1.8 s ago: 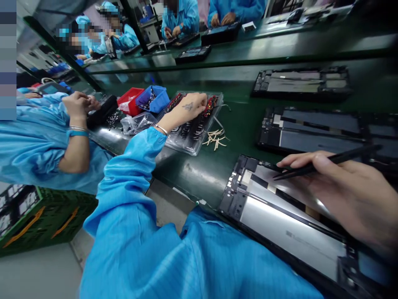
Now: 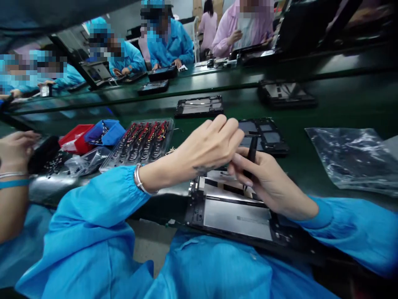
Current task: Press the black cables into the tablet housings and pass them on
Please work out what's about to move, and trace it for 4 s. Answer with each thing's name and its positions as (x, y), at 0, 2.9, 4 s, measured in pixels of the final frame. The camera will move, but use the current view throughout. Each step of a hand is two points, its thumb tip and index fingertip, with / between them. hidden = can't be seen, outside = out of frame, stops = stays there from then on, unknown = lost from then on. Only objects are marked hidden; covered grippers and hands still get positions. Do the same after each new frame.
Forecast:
black tweezers: (252, 154) (266, 146) (255, 157)
thin black flex cable: hidden (242, 138) (229, 150)
left hand: (227, 136)/(227, 145) (229, 93)/(231, 92) (171, 147)/(171, 150)
right hand: (232, 151)/(227, 158) (242, 144)/(241, 152) (234, 158)/(234, 167)

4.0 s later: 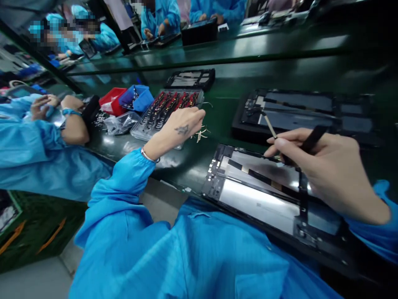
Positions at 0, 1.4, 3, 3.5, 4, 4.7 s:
black tweezers: (308, 145) (310, 145) (343, 156) hidden hidden (332, 154)
thin black flex cable: (272, 131) (269, 132) (282, 163) hidden hidden (284, 139)
left hand: (200, 119)/(198, 124) (224, 125)/(226, 126) (298, 133)/(282, 139) (177, 189)/(181, 188) (218, 194)/(213, 182) (304, 133)/(277, 143)
right hand: (275, 141)/(271, 152) (271, 142)/(269, 152) (293, 145)/(299, 153) unknown

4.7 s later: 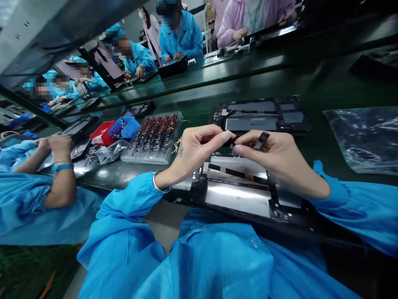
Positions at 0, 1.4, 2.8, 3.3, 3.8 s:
black tweezers: (259, 143) (281, 162) hidden (273, 153) (273, 153)
thin black flex cable: (231, 140) (249, 163) stops
left hand: (237, 133)/(231, 143) (223, 154)/(228, 152) (228, 163)/(232, 163) stops
right hand: (231, 145)/(235, 149) (267, 163)/(268, 169) unknown

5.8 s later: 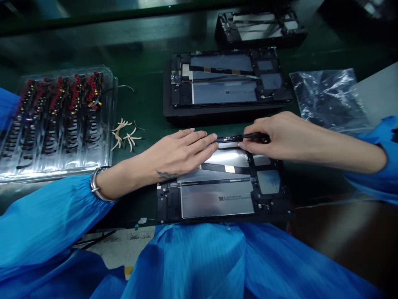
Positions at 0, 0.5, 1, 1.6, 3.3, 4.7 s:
black tweezers: hidden (251, 138) (258, 165) (274, 225) hidden outside
black tablet housing with silver panel: (223, 183) (223, 183) (219, 181) (238, 203) hidden (296, 14)
thin black flex cable: (229, 147) (231, 147) (230, 146) (257, 134) hidden hidden
black foam pad: hidden hidden hidden (332, 226) (332, 226) (323, 103)
left hand: (203, 155)/(217, 146) (209, 153)/(221, 146) (222, 136)/(223, 137) (233, 122)/(240, 116) (241, 107)/(225, 97) outside

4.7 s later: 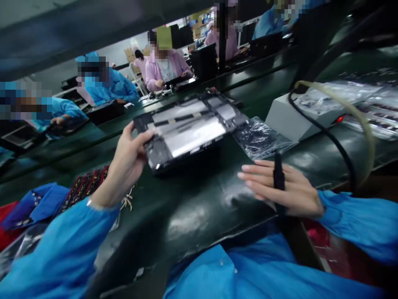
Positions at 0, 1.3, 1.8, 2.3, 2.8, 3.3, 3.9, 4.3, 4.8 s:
black tweezers: (279, 179) (265, 171) (332, 149) (318, 148) (298, 140) (294, 142) (301, 142) hidden outside
black tablet housing with silver panel: (190, 126) hidden hidden (158, 137) stops
black tablet housing with silver panel: hidden (223, 101) (213, 140) (197, 200) (204, 212) stops
left hand: (158, 131)/(149, 118) (219, 90)/(215, 93) unknown
right hand: (250, 195)/(244, 194) (272, 176)/(252, 178) (337, 157)/(315, 128) (296, 149)/(295, 144) (280, 142)/(278, 143) (278, 145)/(275, 144) (282, 144)/(281, 144) unknown

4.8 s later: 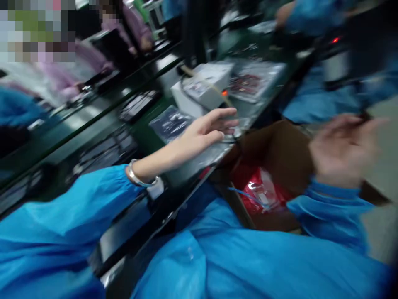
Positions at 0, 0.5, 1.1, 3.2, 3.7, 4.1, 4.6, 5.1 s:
black tweezers: (226, 164) (79, 181) (109, 177) hidden hidden hidden (53, 190) (62, 185)
thin black flex cable: hidden hidden hidden hidden (26, 221) outside (49, 192) (41, 192)
left hand: (221, 131)/(241, 111) (111, 198)/(119, 189) (110, 208)/(120, 200) (34, 222)/(52, 212) (32, 226)/(31, 227) (11, 222)/(20, 217) (60, 212)/(63, 204) (67, 213)/(55, 203)

